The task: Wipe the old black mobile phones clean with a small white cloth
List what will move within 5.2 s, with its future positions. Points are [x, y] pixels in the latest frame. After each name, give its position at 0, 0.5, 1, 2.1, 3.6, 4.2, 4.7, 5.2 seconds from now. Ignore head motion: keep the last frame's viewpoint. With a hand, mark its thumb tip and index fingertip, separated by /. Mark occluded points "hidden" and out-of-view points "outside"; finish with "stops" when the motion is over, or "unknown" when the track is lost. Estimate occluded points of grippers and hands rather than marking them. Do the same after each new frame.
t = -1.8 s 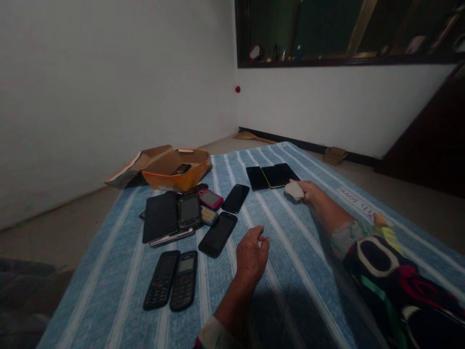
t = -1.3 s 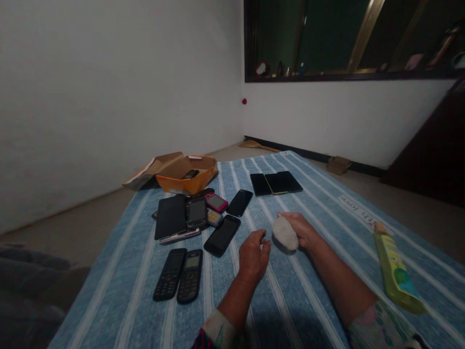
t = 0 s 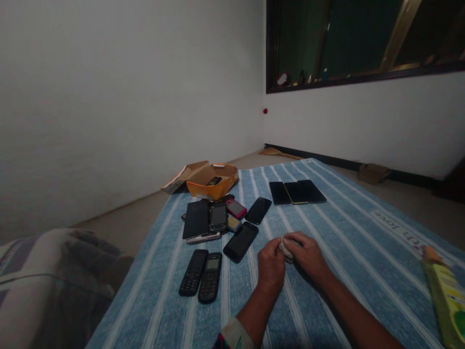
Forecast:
small white cloth: [286, 248] [289, 254] [293, 247] [299, 242] [313, 235] [311, 233] [286, 242] [278, 253]
black smartphone: [259, 210] [259, 210] [259, 207] [274, 214] [284, 252] [292, 251] [282, 264] [283, 258]
left hand: [281, 248]/[289, 242] [279, 247]/[281, 240] [269, 227]/[270, 218] [271, 209]/[272, 217] [283, 254]/[285, 242] [289, 268]/[285, 244] [286, 293]/[276, 250] [283, 285]/[275, 251]
right hand: [284, 241]/[282, 242] [282, 247]/[279, 241] [290, 237]/[288, 234] [296, 230]/[294, 229] [312, 224]/[311, 222] [313, 222]/[312, 219] [289, 242]/[281, 237] [286, 263]/[275, 252]

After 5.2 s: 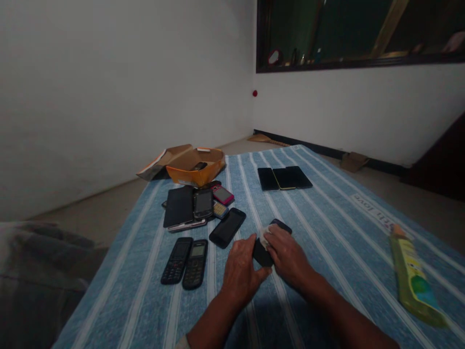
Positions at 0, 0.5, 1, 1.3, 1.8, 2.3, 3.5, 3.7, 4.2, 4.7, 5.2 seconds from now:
small white cloth: [264, 238] [268, 239] [278, 231] [264, 243] [265, 242] [264, 240] [293, 231] [294, 234] [285, 254] [294, 255] [300, 232]
left hand: [267, 268]/[260, 236] [266, 268]/[256, 232] [258, 270]/[252, 230] [258, 271]/[253, 231] [260, 273]/[254, 235] [265, 273]/[258, 237] [262, 249]/[252, 233] [261, 247]/[251, 233] [269, 255]/[254, 232] [262, 246]/[263, 240] [259, 246]/[259, 239]
right hand: [271, 247]/[261, 237] [278, 249]/[264, 239] [285, 240]/[276, 231] [273, 255]/[260, 246] [270, 255]/[261, 244] [271, 249]/[262, 241] [292, 222]/[289, 217] [292, 223]/[291, 219] [280, 226]/[280, 240] [284, 233]/[281, 240] [303, 216]/[299, 218]

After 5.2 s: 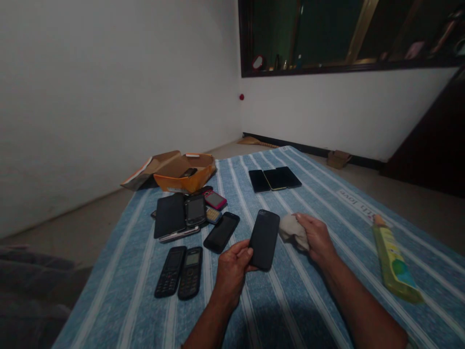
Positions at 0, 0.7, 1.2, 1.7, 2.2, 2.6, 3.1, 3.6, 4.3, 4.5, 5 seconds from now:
small white cloth: [293, 231] [292, 232] [290, 233] [289, 233] [281, 231] [275, 232] [281, 227] [257, 243] [255, 233] [255, 231] [254, 228]
black smartphone: [264, 239] [261, 245] [266, 249] [265, 249] [259, 246] [259, 246] [259, 244] [254, 255] [258, 248] [257, 246] [255, 242]
left hand: [254, 248]/[254, 241] [253, 251]/[255, 244] [270, 263]/[273, 250] [267, 262]/[270, 250] [249, 255]/[252, 248] [248, 256]/[250, 246] [243, 251]/[246, 242] [243, 253]/[245, 243] [267, 273]/[254, 235] [265, 263]/[255, 231] [259, 256]/[251, 223]
right hand: [295, 215]/[291, 217] [293, 217]/[291, 218] [292, 218]/[290, 218] [289, 220]/[287, 219] [280, 228]/[282, 215] [281, 236]/[273, 230] [289, 230]/[278, 223] [267, 262]/[250, 251] [261, 249]/[250, 240] [258, 246]/[249, 235] [258, 240]/[246, 235]

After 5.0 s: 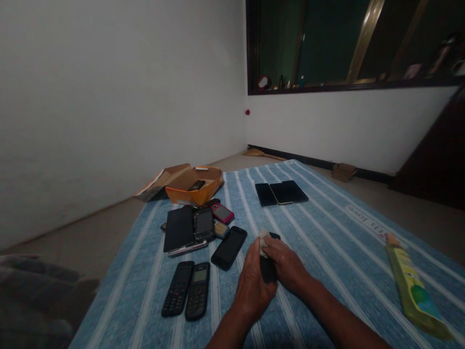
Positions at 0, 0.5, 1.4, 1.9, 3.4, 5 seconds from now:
small white cloth: [264, 243] [287, 259] [282, 256] [279, 253] [272, 252] [277, 257]
black smartphone: [269, 260] [270, 246] stops
yellow-green spray bottle: [412, 285] [412, 285] [398, 298] [393, 280] [308, 263] [380, 276]
left hand: [269, 275]/[261, 239] [280, 268]/[266, 236] [285, 262]/[281, 246] [281, 259]/[277, 244] [277, 254]/[273, 243] [283, 256]/[278, 247]
right hand: [268, 256]/[255, 251] [286, 246]/[280, 237] [366, 234]/[367, 223] [360, 230]/[363, 212] [294, 253]/[289, 231] [366, 230]/[371, 230]

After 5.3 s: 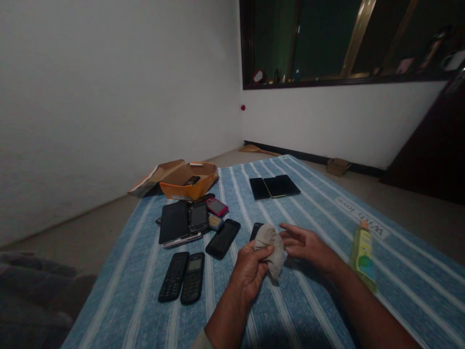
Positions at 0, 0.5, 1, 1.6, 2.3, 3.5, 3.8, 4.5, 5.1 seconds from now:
small white cloth: [271, 248] [269, 246] [271, 245] [278, 234] [256, 235] [258, 233] [244, 246] [279, 216] [275, 220]
black smartphone: [256, 233] [256, 233] [256, 233] [260, 245] [259, 251] [258, 245] [266, 236] [264, 238] [263, 239]
left hand: [277, 246]/[273, 239] [274, 247]/[274, 240] [276, 254]/[273, 242] [262, 259]/[256, 250] [262, 269]/[250, 245] [251, 265]/[236, 237] [250, 262]/[238, 235] [256, 258]/[248, 233] [255, 257]/[249, 233]
right hand: [286, 248]/[278, 226] [274, 254]/[266, 240] [273, 252]/[266, 240] [275, 232]/[278, 231] [259, 241]/[253, 241] [261, 235]/[255, 236] [243, 254]/[241, 257] [288, 222]/[277, 215] [280, 226]/[272, 227]

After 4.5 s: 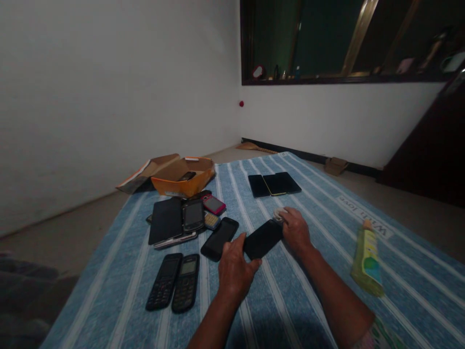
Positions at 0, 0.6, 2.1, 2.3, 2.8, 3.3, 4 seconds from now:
small white cloth: [278, 215] [274, 220] [272, 224] [278, 222] [270, 225] [251, 247] [272, 239]
right hand: [288, 221]/[276, 214] [280, 226]/[272, 226] [278, 230]/[272, 232] [287, 226]/[276, 226] [276, 232]/[269, 233] [251, 262]/[245, 261] [277, 250]/[267, 248]

